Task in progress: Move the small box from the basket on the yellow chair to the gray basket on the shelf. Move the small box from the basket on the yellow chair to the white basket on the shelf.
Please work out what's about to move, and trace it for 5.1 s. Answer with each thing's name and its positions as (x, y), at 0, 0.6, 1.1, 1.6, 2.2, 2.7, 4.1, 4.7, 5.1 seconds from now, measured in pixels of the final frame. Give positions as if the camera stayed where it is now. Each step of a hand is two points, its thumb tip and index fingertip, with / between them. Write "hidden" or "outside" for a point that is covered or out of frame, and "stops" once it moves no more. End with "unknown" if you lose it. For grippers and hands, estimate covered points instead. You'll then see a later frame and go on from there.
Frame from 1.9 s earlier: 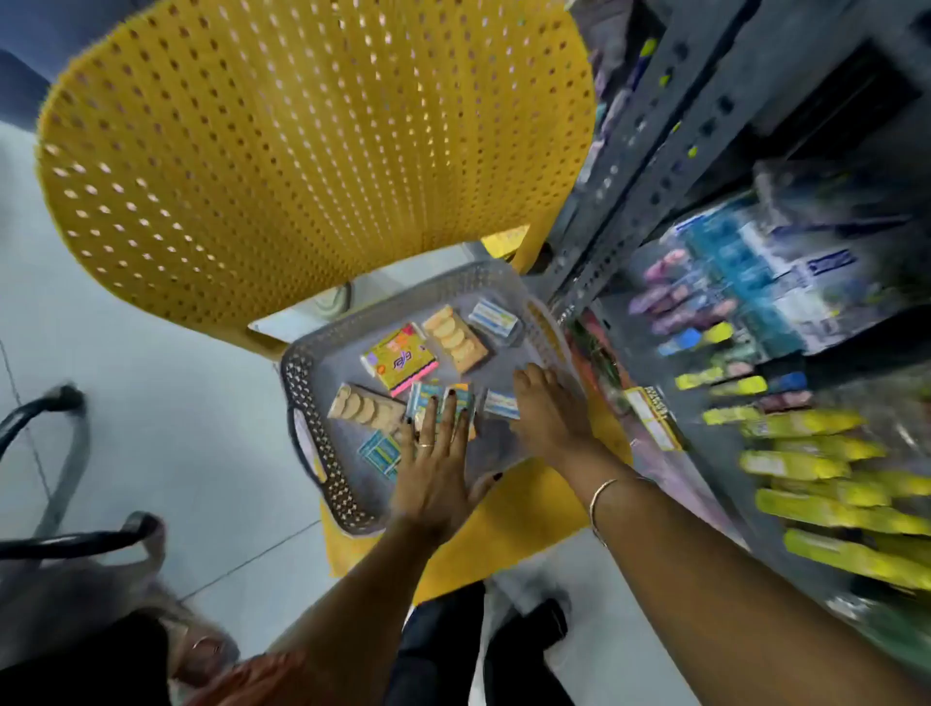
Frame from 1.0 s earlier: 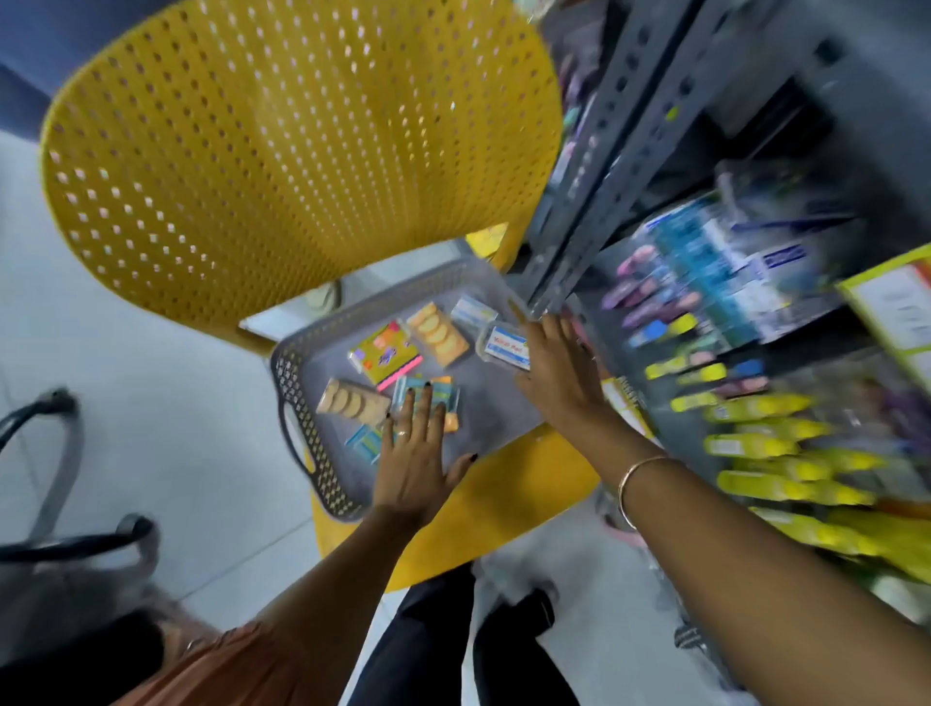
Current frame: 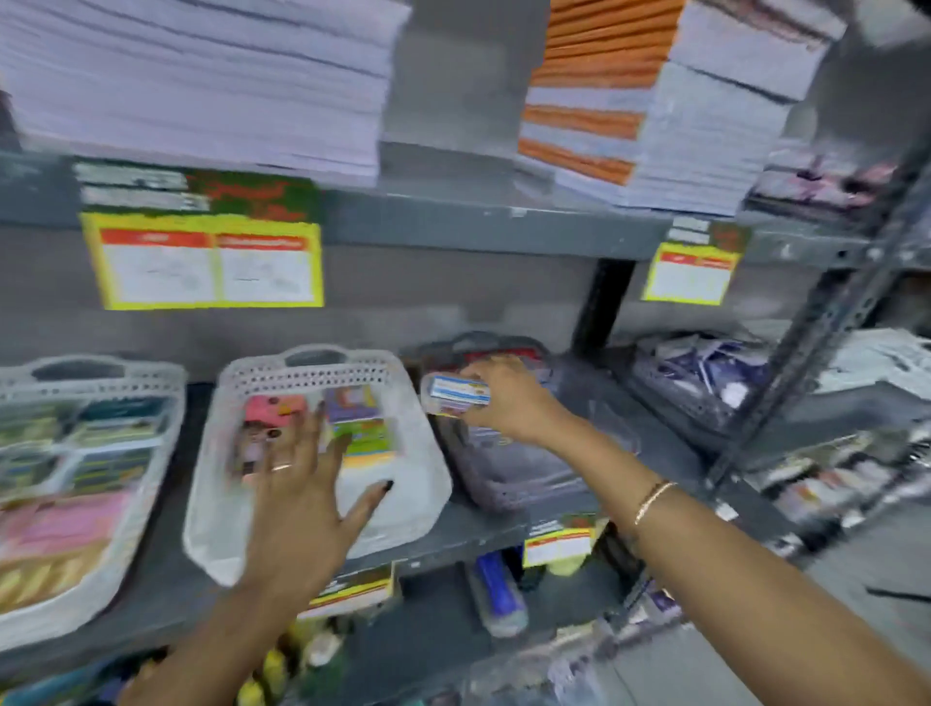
small clear box with blue-white label: (455, 393) (539, 446) (531, 459) (527, 459) (529, 460) (526, 469) hidden hidden hidden
left hand: (409, 462)/(359, 433) (535, 472)/(502, 436) (534, 472)/(501, 439) (533, 473)/(499, 450) (534, 473)/(503, 444) (302, 479)/(252, 439) outside outside outside
right hand: (466, 411)/(469, 379) (542, 463)/(525, 435) (537, 472)/(517, 447) (533, 475)/(515, 450) (533, 477)/(512, 447) (383, 382)/(366, 366) outside outside outside

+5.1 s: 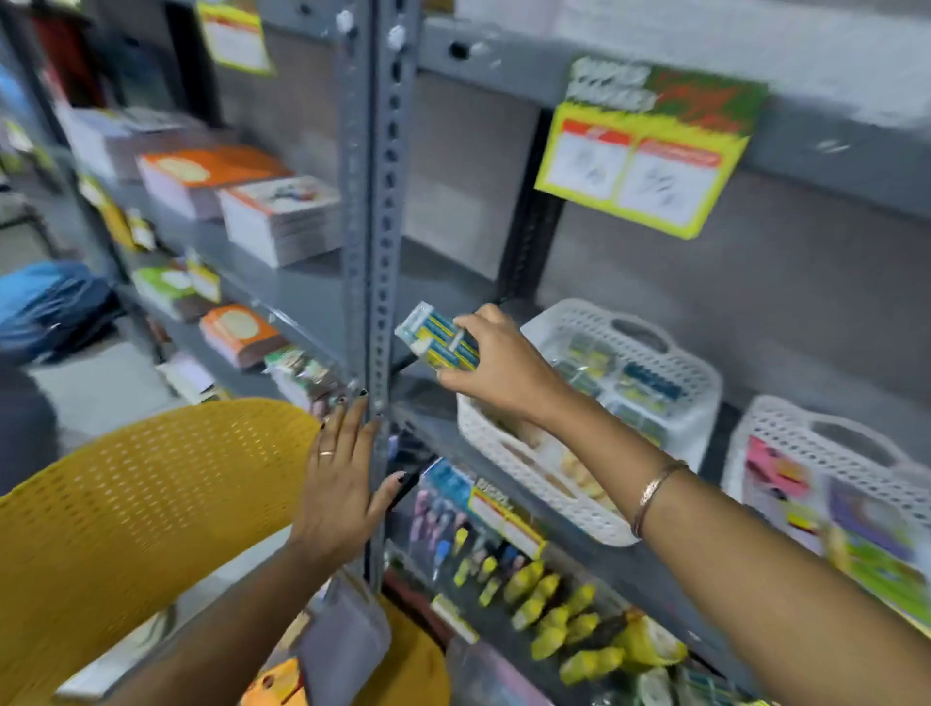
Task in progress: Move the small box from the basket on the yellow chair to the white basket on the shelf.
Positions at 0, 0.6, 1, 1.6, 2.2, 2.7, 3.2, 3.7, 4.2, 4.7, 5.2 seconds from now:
small blue-green striped box: (438, 338) (635, 392) (632, 410) (641, 423) hidden hidden hidden hidden hidden hidden (635, 417)
small blue-green striped box: outside outside outside outside outside outside outside outside outside (278, 518) (601, 340)
left hand: (406, 459)/(376, 423) (566, 442)/(554, 388) (558, 442)/(545, 410) (563, 443)/(552, 400) (268, 666)/(248, 674) outside outside outside outside (284, 605)/(261, 589) (543, 412)/(534, 365)
right hand: (439, 373)/(451, 343) (623, 416)/(642, 410) (626, 441)/(634, 415) (647, 409)/(642, 391) (312, 533)/(319, 535) outside/(288, 694) outside outside/(253, 703) outside/(270, 676) (312, 543)/(324, 491) (595, 374)/(603, 336)

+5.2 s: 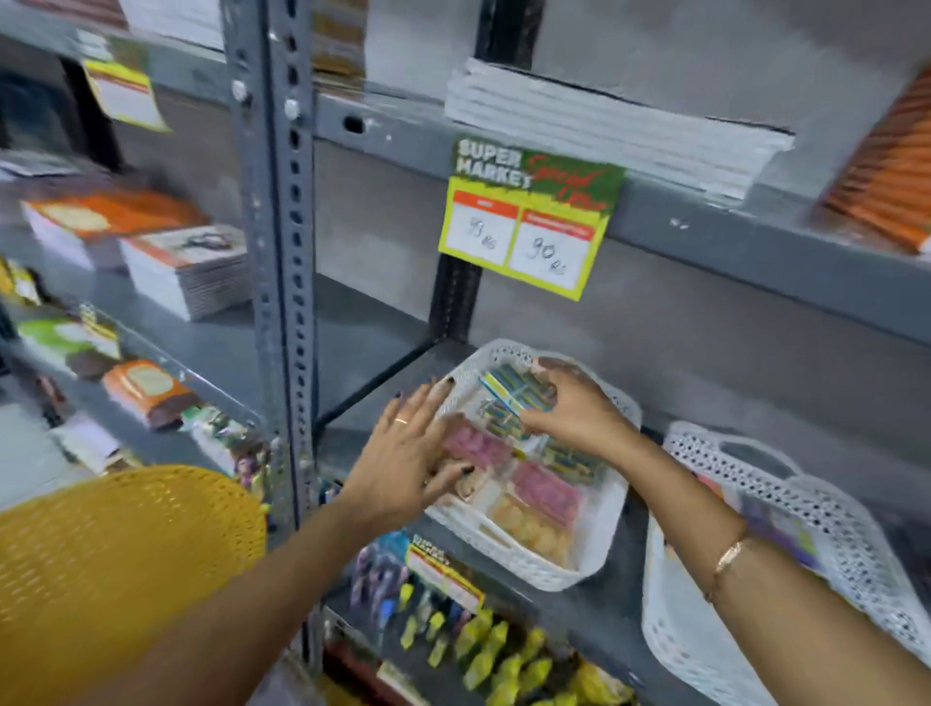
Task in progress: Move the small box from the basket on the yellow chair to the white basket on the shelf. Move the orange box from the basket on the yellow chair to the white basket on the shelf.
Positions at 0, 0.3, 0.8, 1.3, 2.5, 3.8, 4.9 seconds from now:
small blue-green striped box: (516, 389) (535, 408) (500, 414) (500, 414) hidden (508, 420) (508, 420)
orange box: hidden hidden hidden hidden outside (364, 434) (696, 606)
left hand: (469, 463)/(459, 413) (479, 484)/(483, 454) (475, 481)/(481, 448) (476, 481)/(478, 452) outside (308, 574)/(289, 541) (790, 686)/(738, 578)
right hand: (517, 419)/(524, 379) (538, 433)/(559, 422) (510, 433)/(518, 405) (508, 418)/(512, 389) outside (349, 485)/(381, 406) (701, 646)/(693, 566)

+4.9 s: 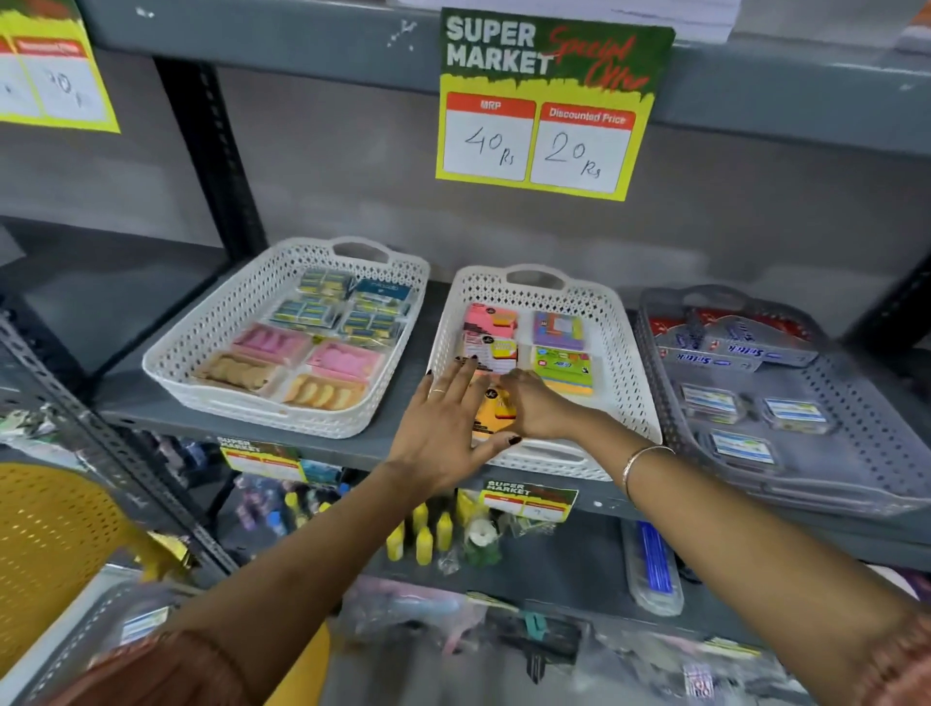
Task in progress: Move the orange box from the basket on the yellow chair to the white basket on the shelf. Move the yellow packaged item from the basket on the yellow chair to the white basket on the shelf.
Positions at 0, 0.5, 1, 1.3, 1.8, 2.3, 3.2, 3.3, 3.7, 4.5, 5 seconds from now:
yellow pack of round pieces: (118, 668) (118, 668) (118, 668) (118, 668) (112, 671) (122, 671) (84, 590) (61, 537) (135, 301) (312, 378) (305, 381)
left hand: (512, 428)/(485, 369) (511, 428)/(486, 371) (328, 445)/(292, 392) (163, 588)/(116, 556) outside outside outside (63, 660)/(50, 656) (120, 411)/(113, 398) (275, 389)/(269, 362) (270, 388)/(269, 358)
right hand: (488, 434)/(482, 379) (501, 438)/(497, 382) (340, 328)/(327, 299) (92, 484)/(74, 459) (125, 679)/(120, 659) (131, 699)/(133, 649) (96, 599)/(90, 559) (72, 556)/(67, 515) (140, 327)/(155, 290) (315, 403)/(324, 346) (291, 406)/(321, 349)

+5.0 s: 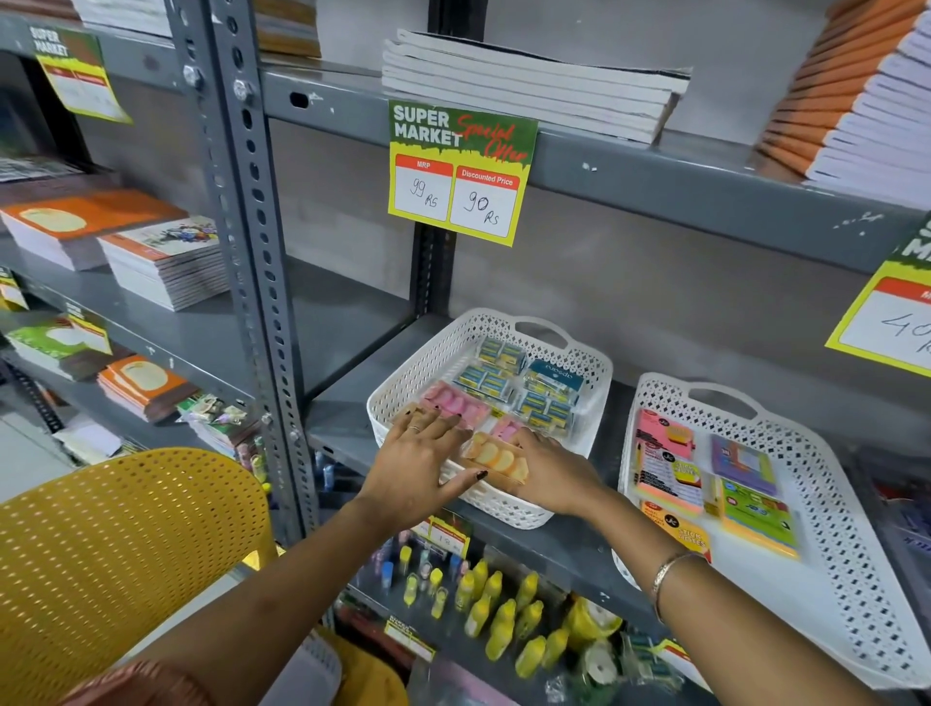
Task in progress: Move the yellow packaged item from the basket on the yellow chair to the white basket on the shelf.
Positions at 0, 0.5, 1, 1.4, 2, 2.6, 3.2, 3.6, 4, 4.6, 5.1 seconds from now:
tan pack of round pieces: outside outside outside outside outside outside (211, 474) (417, 363) (435, 404) (419, 416) (420, 417)
left hand: (482, 465)/(470, 428) (428, 461)/(396, 392) (170, 668)/(117, 635) outside outside outside (213, 573)/(186, 544) (365, 432)/(356, 394) (382, 464)/(369, 407) stops
right hand: (482, 482)/(509, 428) (490, 451)/(502, 397) (215, 592)/(211, 550) outside outside outside (218, 490)/(244, 459) (407, 384)/(434, 381) (438, 421)/(463, 395) (401, 429)/(442, 396) (408, 439)/(438, 401)

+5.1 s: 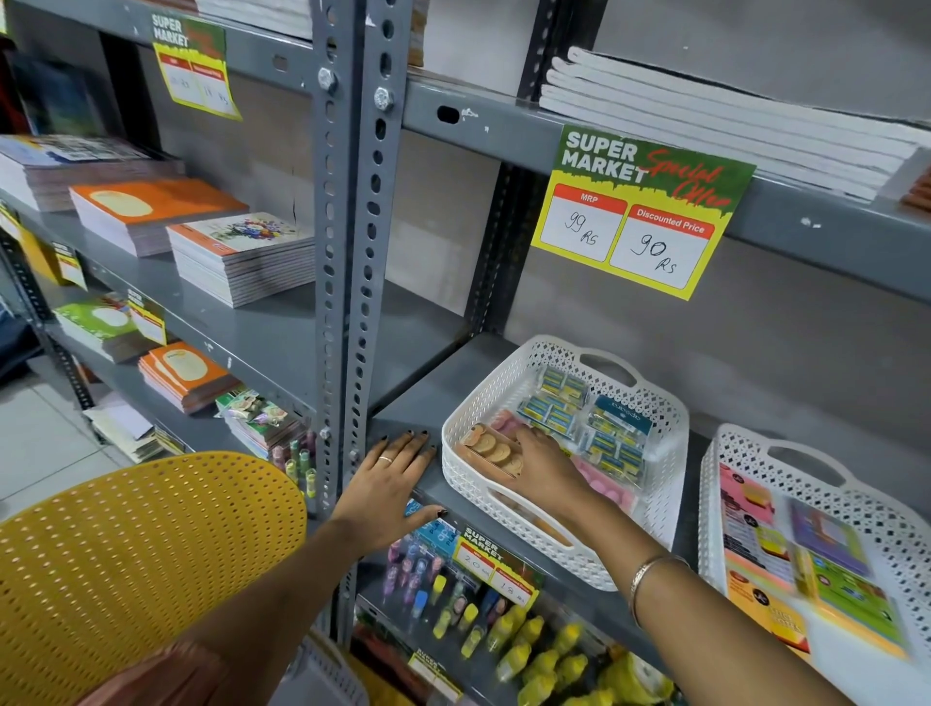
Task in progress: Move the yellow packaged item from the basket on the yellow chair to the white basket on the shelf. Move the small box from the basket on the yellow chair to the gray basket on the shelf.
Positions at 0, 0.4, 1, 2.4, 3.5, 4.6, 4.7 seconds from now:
small clear box with blue-white label: hidden hidden hidden (259, 649) outside outside outside
left hand: (446, 501)/(431, 433) (445, 504)/(430, 437) (435, 506)/(420, 443) outside outside/(900, 623) outside outside
right hand: (479, 475)/(507, 434) (487, 482)/(510, 432) (486, 427)/(499, 392) (268, 668)/(261, 630) outside outside outside

